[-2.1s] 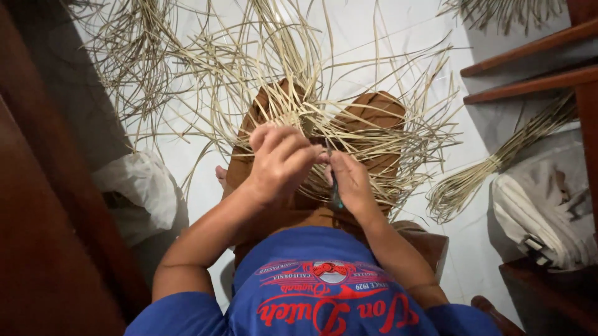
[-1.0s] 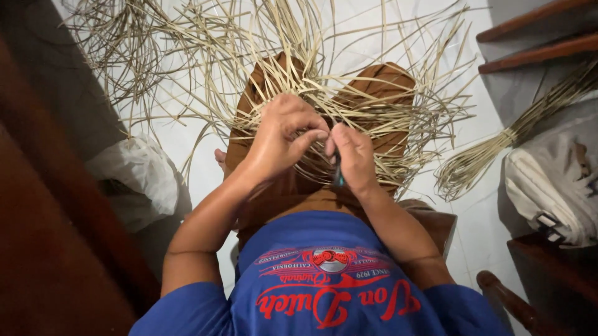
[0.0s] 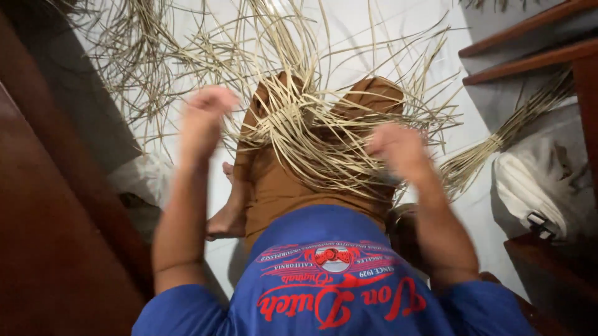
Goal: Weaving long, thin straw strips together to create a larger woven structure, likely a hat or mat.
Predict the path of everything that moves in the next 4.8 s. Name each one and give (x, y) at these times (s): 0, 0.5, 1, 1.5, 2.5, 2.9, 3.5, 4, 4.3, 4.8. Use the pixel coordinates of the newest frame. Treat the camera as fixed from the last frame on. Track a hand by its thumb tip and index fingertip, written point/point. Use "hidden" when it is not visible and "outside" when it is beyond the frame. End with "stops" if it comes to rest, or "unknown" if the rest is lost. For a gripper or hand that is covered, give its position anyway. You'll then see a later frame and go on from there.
teal-handled scissors: (389, 172) (336, 177) (350, 166) (514, 126) (391, 155) (565, 131) (339, 176) (512, 150) (436, 159) (338, 171)
single long straw strip: (238, 105) (325, 137) (327, 131) (351, 92) (335, 119) (181, 116) (322, 141) (365, 95) (231, 101) (320, 136)
left hand: (228, 103)/(229, 102) (322, 146)/(323, 135) (315, 133)/(310, 131) (211, 104)/(211, 106) (289, 128)/(285, 127) (178, 112)/(178, 111) (320, 148)/(315, 146) (187, 103)/(190, 102) (225, 101)/(222, 101) (315, 139)/(320, 137)
right hand: (391, 122)/(385, 139) (329, 134)/(324, 160) (346, 121)/(338, 146) (548, 78)/(533, 99) (397, 102)/(391, 137) (571, 124)/(579, 115) (331, 131)/(327, 160) (552, 110)/(541, 130) (455, 133)/(439, 143) (332, 128)/(324, 156)

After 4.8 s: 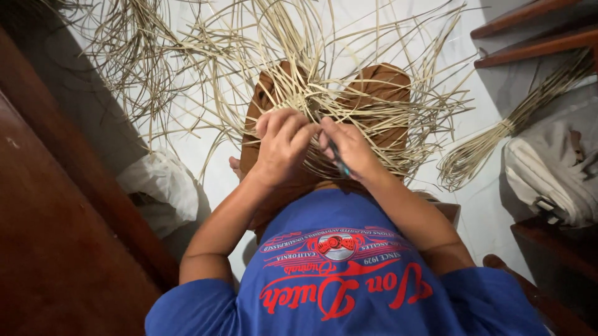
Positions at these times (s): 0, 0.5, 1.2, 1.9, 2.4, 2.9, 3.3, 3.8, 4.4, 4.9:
teal-handled scissors: (339, 161) (509, 117) (463, 127) (379, 146) stops
partly woven straw piece: (299, 101) (299, 101) (299, 101) (299, 101) (299, 101) (299, 101) (299, 101) (299, 101) (299, 101) (286, 97)
single long straw strip: (318, 125) (169, 116) (318, 70) (276, 70) (276, 87) (226, 124) (355, 82) (335, 60) (252, 94) (272, 91)
left hand: (313, 128)/(318, 126) (165, 118)/(162, 116) (256, 84)/(258, 80) (175, 76)/(179, 75) (138, 99)/(138, 96) (128, 113)/(129, 106) (314, 97)/(318, 99) (233, 128)/(247, 110) (219, 93)/(207, 78) (261, 97)/(263, 100)
right hand: (330, 116)/(324, 146) (538, 94)/(520, 99) (379, 69)/(387, 51) (392, 60)/(391, 69) (470, 56)/(471, 54) unknown

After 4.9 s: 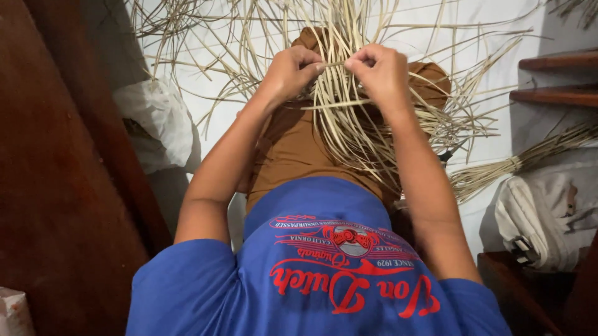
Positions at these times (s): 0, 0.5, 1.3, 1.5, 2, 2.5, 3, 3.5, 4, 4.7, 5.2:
partly woven straw piece: (334, 75) (336, 70) (340, 63) (342, 70) (334, 80) (342, 77) (350, 78) (349, 88) (347, 89) (348, 82) (349, 81)
left hand: (321, 66)/(320, 70) (309, 64)/(310, 70) (310, 68)/(311, 74) (316, 76)/(317, 83) (321, 87)/(324, 84) (326, 82)/(328, 84) (331, 81)/(331, 83) (327, 94)/(332, 92) (338, 90)/(333, 97) (333, 87)/(332, 93) (332, 90)/(332, 92)
right hand: (354, 62)/(355, 62) (345, 103)/(362, 95) (365, 134)/(368, 103) (361, 137)/(378, 103) (330, 71)/(334, 68) (332, 106)/(332, 104) (340, 104)/(345, 102) (341, 48)/(336, 52) (332, 75)/(337, 75) (344, 118)/(348, 110) (348, 93)/(355, 91)

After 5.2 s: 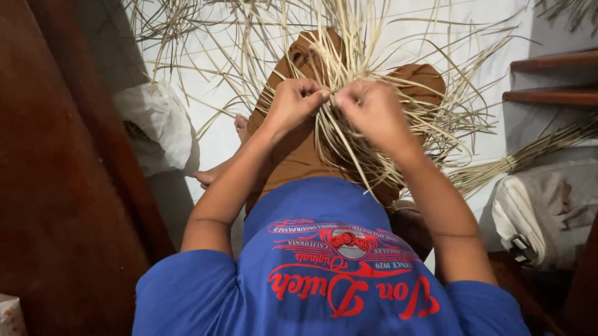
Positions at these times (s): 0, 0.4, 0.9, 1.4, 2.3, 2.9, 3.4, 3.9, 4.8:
partly woven straw piece: (341, 88) (339, 82) (329, 91) (325, 87) (319, 60) (317, 77) (315, 72) (320, 77) (322, 73)
left hand: (325, 95)/(324, 97) (324, 90)/(321, 95) (321, 94)/(320, 95) (316, 87)/(318, 89) (298, 53)/(293, 57) (301, 84)/(300, 87) (300, 73)/(300, 77) (310, 77)/(304, 89) (312, 75)/(312, 84)
right hand: (340, 99)/(347, 97) (338, 100)/(351, 109) (329, 89)/(331, 99) (326, 76)/(334, 78) (354, 44)/(356, 44) (314, 103)/(322, 94) (331, 78)/(327, 73) (320, 96)/(335, 97) (328, 90)/(333, 86)

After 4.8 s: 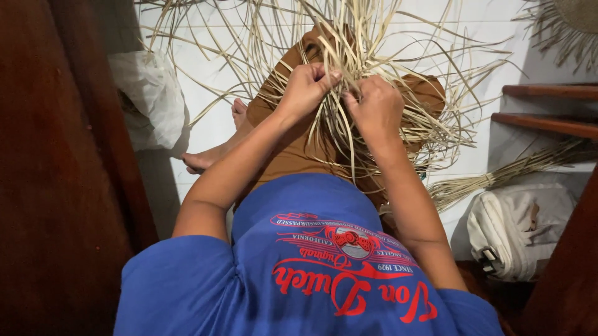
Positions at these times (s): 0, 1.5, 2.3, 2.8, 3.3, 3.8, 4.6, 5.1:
partly woven straw piece: (349, 75) (355, 82) (351, 85) (360, 84) (357, 88) (356, 85) (361, 78) (359, 88)
left hand: (340, 75)/(338, 84) (343, 82)/(347, 81) (352, 78)/(340, 91) (347, 77)/(342, 87) (348, 86)/(348, 93) (344, 81)/(346, 76) (343, 75)/(344, 87) (352, 87)/(356, 89)
right hand: (351, 93)/(357, 90) (356, 68)/(362, 67) (353, 95)/(358, 93) (384, 76)/(385, 77) (360, 54)/(359, 60) (353, 68)/(367, 71) (356, 101)/(352, 110) (364, 68)/(365, 78)

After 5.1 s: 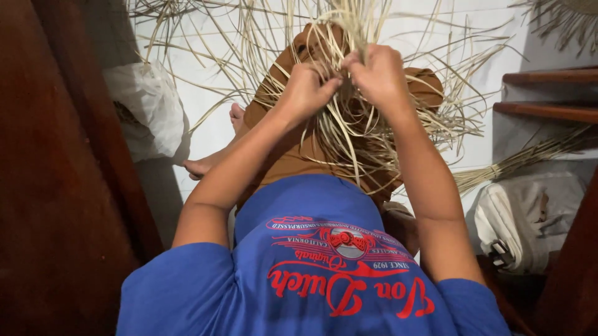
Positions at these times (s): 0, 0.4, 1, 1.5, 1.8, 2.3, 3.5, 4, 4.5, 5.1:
left hand: (338, 82)/(343, 83) (333, 83)/(334, 84) (336, 82)/(336, 80) (341, 68)/(335, 81) (336, 76)/(336, 78) (338, 84)/(340, 81) (344, 69)/(335, 78) (347, 70)/(335, 77) (340, 73)/(332, 63) (341, 73)/(342, 82)
right hand: (348, 62)/(350, 72) (345, 63)/(349, 64) (346, 68)/(351, 66) (346, 92)/(349, 85) (351, 97)/(356, 104) (344, 62)/(342, 56) (356, 87)/(366, 84) (358, 88)/(361, 91) (335, 112)/(334, 99) (542, 70)/(539, 70)

